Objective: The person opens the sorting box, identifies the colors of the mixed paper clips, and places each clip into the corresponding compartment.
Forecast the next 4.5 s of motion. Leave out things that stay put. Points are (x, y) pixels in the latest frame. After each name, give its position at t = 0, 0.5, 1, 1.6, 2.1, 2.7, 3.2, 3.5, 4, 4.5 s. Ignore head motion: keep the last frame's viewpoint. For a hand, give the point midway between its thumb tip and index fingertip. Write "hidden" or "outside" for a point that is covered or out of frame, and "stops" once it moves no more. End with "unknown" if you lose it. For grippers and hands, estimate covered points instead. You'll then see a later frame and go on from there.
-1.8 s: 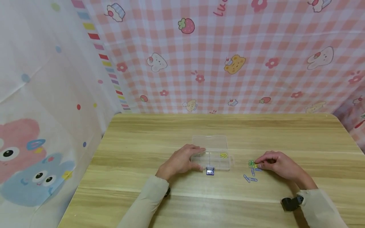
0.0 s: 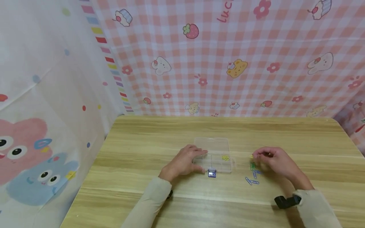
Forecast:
yellow paper clip: (252, 156) (238, 152) (229, 150) (227, 150) (225, 151) (225, 158) hidden hidden hidden hidden
right hand: (250, 154) (238, 152) (229, 150) (227, 148) (226, 149) (233, 151) (248, 156) (254, 160) (254, 169) (254, 169)

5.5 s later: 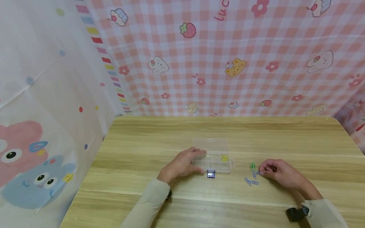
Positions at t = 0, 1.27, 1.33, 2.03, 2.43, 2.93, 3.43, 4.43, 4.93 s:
blue paper clip: (259, 173) (259, 167) (259, 167) (252, 161) (245, 159) (235, 158) (229, 159) (224, 163) (225, 166)
right hand: (255, 170) (256, 165) (256, 164) (250, 159) (243, 156) (235, 156) (229, 157) (225, 160) (230, 161)

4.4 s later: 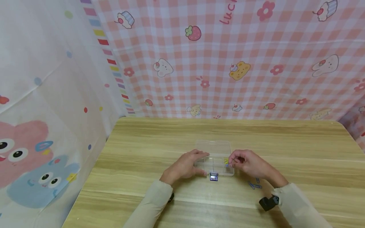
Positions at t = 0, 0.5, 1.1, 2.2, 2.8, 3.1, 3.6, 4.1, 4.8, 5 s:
right hand: (228, 163) (233, 163) (248, 172) (256, 174) (254, 174) (253, 174) (254, 174) (257, 176) (257, 173) (257, 171)

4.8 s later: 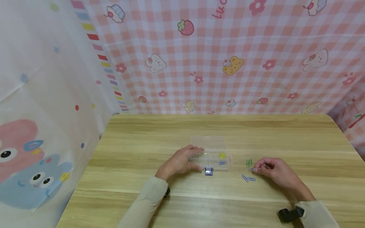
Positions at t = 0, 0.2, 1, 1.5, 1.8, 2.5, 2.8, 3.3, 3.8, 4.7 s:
blue paper clip: (252, 169) (251, 168) (239, 157) (230, 156) (228, 157) (223, 161) (223, 161) (224, 166) stops
right hand: (250, 167) (251, 165) (238, 156) (231, 155) (227, 156) (222, 158) (222, 159) (225, 159) (241, 164) (247, 173)

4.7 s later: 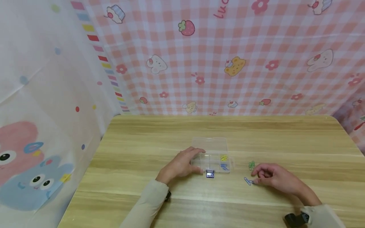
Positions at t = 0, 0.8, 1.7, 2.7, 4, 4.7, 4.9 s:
blue paper clip: (253, 182) (252, 180) (251, 179) (251, 175) (247, 165) (234, 160) (232, 160)
right hand: (250, 175) (249, 177) (249, 176) (249, 173) (245, 162) (234, 157) (231, 157)

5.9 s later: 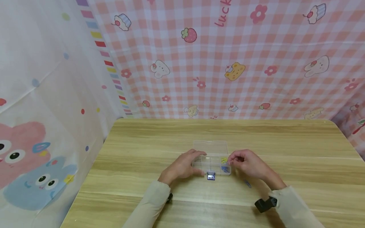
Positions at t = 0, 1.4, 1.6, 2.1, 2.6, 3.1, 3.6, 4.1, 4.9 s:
blue paper clip: (248, 184) (248, 184) (248, 183) (247, 181) (246, 181) (245, 182) (246, 179) (243, 176) (237, 169)
right hand: (226, 161) (243, 178) (243, 180) (243, 179) (243, 179) (243, 179) (243, 177) (241, 173) (237, 167)

